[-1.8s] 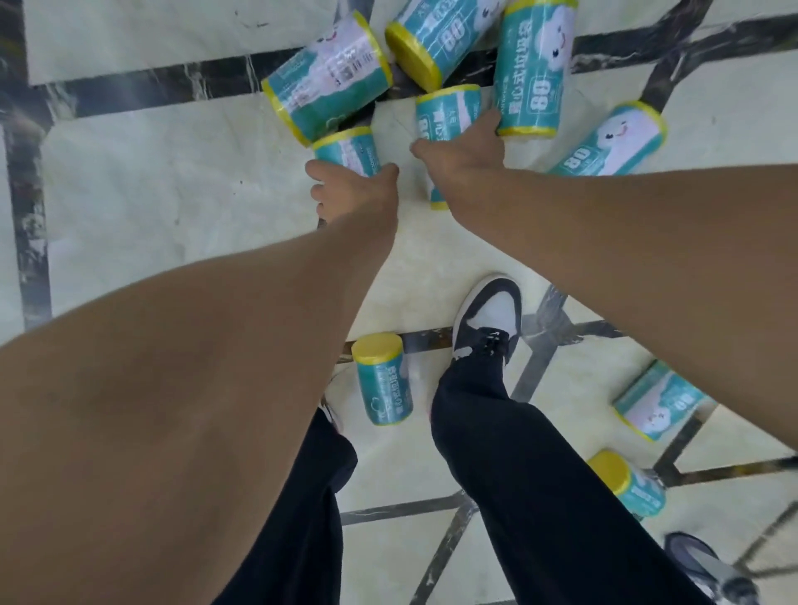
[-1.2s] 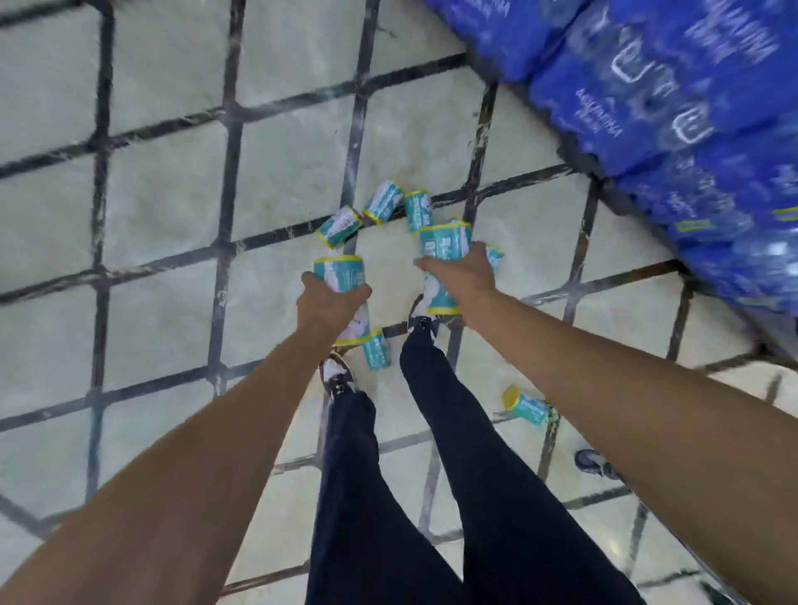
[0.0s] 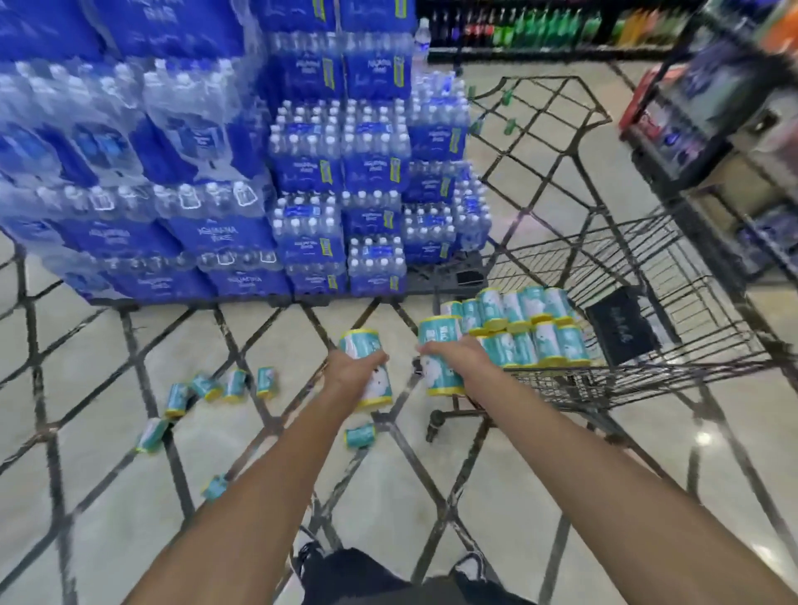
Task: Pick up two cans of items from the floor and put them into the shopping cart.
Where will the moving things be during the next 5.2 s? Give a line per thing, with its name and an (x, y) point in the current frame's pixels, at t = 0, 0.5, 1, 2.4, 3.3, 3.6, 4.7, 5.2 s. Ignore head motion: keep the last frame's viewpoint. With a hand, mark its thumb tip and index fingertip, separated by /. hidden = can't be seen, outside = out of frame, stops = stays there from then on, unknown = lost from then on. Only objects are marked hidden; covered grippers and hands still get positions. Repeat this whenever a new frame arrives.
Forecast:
teal can with yellow lid: (367, 368) (521, 353) (516, 334) (466, 351) stops
teal can with yellow lid: (443, 354) (603, 352) (578, 324) (500, 342) stops
teal can with yellow lid: (326, 402) (326, 402) (326, 402) (326, 402) (326, 402) (326, 402) (322, 399) (301, 389)
teal can with yellow lid: (360, 435) (360, 435) (360, 435) (360, 435) (360, 435) (360, 435) (357, 433) (352, 384)
left hand: (388, 354)/(356, 362) (553, 335)/(503, 336) (542, 320)/(497, 318) (503, 329)/(477, 330) (322, 420)/(297, 414) (309, 390)/(290, 388) (331, 404)/(311, 402) (314, 384)/(291, 388)
right hand: (413, 343)/(450, 339) (580, 337)/(598, 341) (561, 315)/(588, 321) (534, 317)/(534, 310) (382, 398)/(377, 379) (358, 394)/(356, 372) (356, 445)/(353, 425) (334, 379)/(354, 374)

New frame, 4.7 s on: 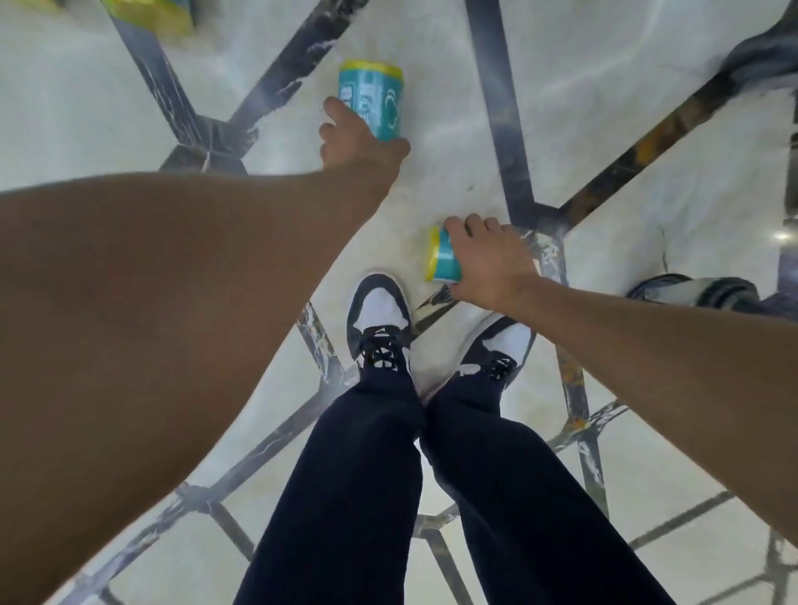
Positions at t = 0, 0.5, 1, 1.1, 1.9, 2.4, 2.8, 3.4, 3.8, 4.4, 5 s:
teal can with yellow lid: (370, 107) (274, 190) hidden hidden hidden hidden hidden hidden hidden hidden hidden
teal can with yellow lid: (459, 254) outside hidden hidden hidden hidden hidden hidden hidden hidden hidden
left hand: (403, 141)/(334, 109) (475, 263)/(156, 147) unknown

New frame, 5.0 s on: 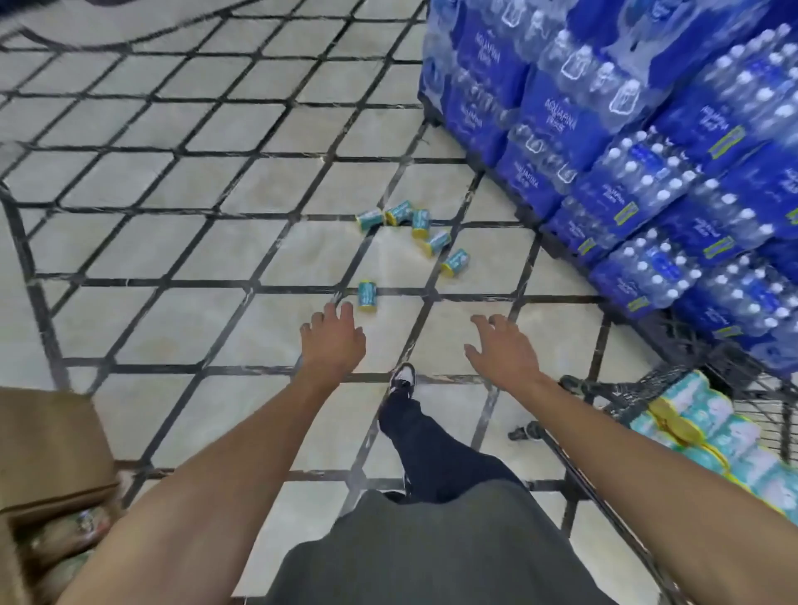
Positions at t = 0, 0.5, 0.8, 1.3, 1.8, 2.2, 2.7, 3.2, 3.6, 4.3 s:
teal can with yellow lid: (368, 296) (368, 296) (368, 296) (368, 296) (356, 295) (378, 271) (417, 174) (535, 260) (695, 405) (694, 432)
teal can with yellow lid: (455, 262) (455, 262) (455, 262) (455, 262) (463, 268) (455, 264) (480, 215) (605, 326) (714, 472) (699, 470)
left hand: (357, 330)/(345, 313) (337, 235)/(328, 226) (349, 222)/(342, 216) (375, 268)/(356, 269) (368, 289)/(346, 287) (392, 262)/(375, 261) (439, 168)/(419, 162) (575, 258)/(538, 241) (755, 419)/(692, 372) (722, 443)/(676, 392)
right hand: (468, 345)/(476, 318) (428, 255)/(439, 241) (428, 219)/(442, 214) (439, 241)/(453, 248) (455, 257)/(473, 269) (445, 252)/(460, 260) (468, 194)/(490, 205) (598, 293)/(619, 320) (723, 443)/(746, 480) (711, 452)/(732, 483)

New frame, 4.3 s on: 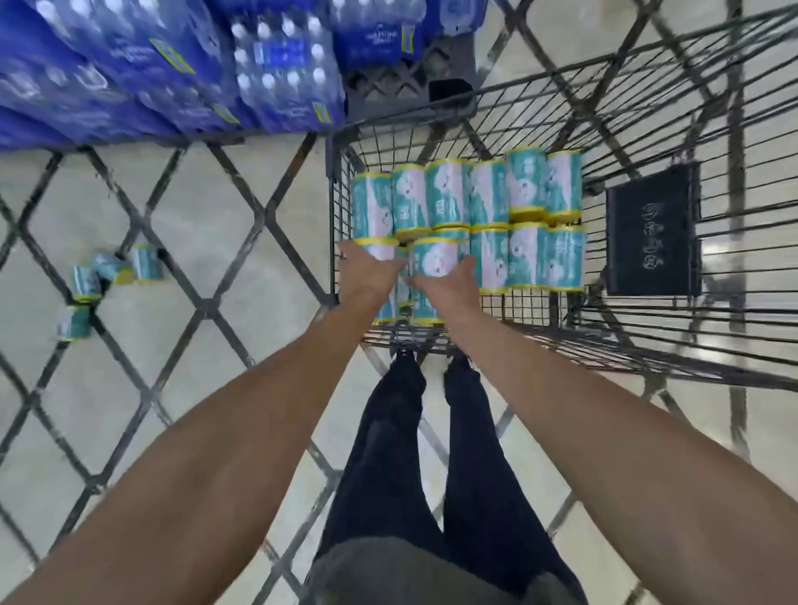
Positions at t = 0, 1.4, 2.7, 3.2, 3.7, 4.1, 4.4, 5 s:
teal can with yellow lid: (86, 283) (86, 283) (86, 283) (86, 283) (74, 278) (62, 282) outside outside
teal can with yellow lid: (147, 262) (147, 262) (147, 262) (147, 262) (148, 262) (133, 257) (41, 239) outside
left hand: (409, 253)/(344, 242) (136, 393)/(109, 370) outside outside (90, 281)/(60, 283) (76, 280)/(57, 286) (5, 271)/outside outside
right hand: (409, 273)/(461, 259) (216, 313)/(205, 259) outside (48, 252)/(75, 243) (128, 262)/(163, 259) (119, 260)/(145, 254) (18, 242)/(62, 234) outside

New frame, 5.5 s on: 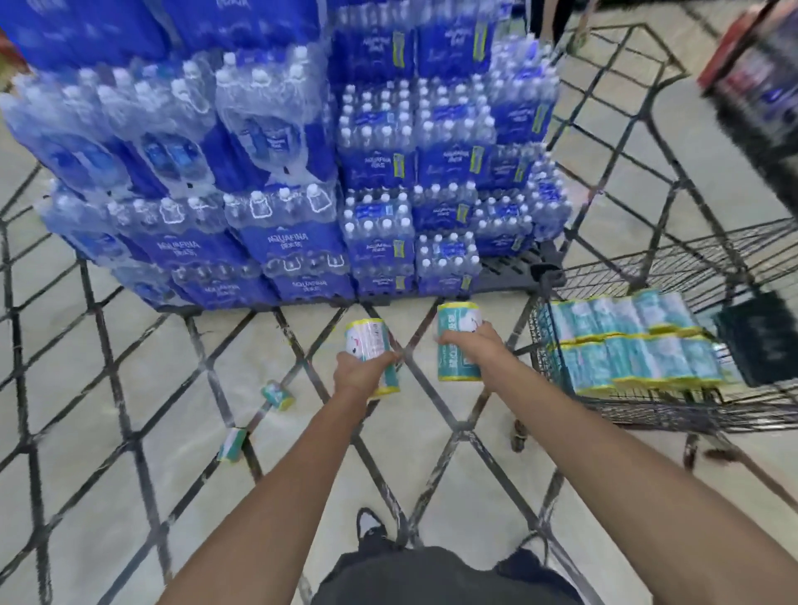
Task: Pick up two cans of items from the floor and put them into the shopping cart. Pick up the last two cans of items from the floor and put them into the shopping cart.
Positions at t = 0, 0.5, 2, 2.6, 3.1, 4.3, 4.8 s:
teal can with yellow lid: (372, 357) (610, 358) (669, 292) (719, 274) stops
teal can with yellow lid: (459, 341) (703, 362) (695, 299) (749, 278) stops
left hand: (399, 350)/(366, 357) (640, 356)/(584, 358) (679, 300)/(633, 299) (635, 292)/(603, 290) (452, 448)/(418, 451) (183, 423)/(169, 424) (240, 430)/(222, 424)
right hand: (432, 339)/(458, 333) (673, 350)/(690, 346) (680, 302)/(696, 302) (676, 274)/(664, 256) (501, 391)/(485, 370) (220, 368)/(230, 352) (248, 400)/(267, 384)

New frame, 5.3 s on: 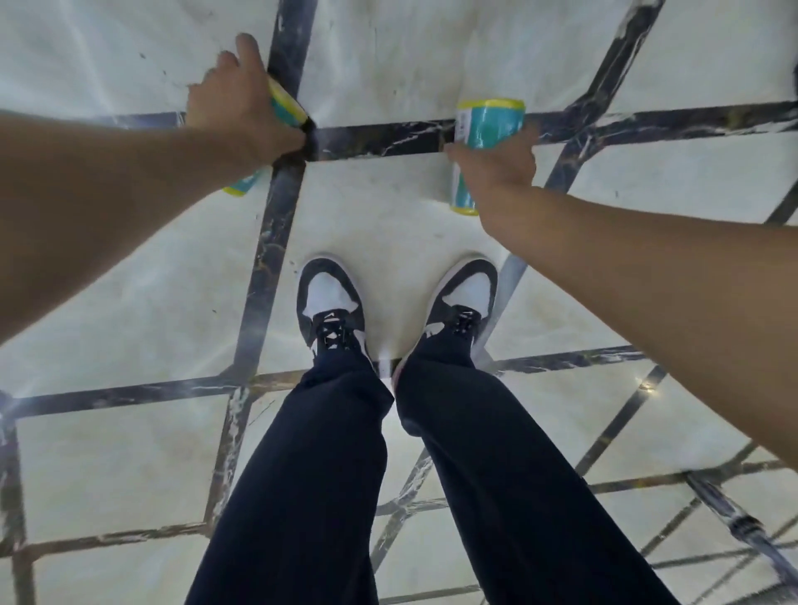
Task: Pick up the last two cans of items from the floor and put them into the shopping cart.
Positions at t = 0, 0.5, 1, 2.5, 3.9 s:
teal can with yellow lid: (259, 135) hidden hidden outside outside
teal can with yellow lid: (485, 155) hidden hidden outside outside

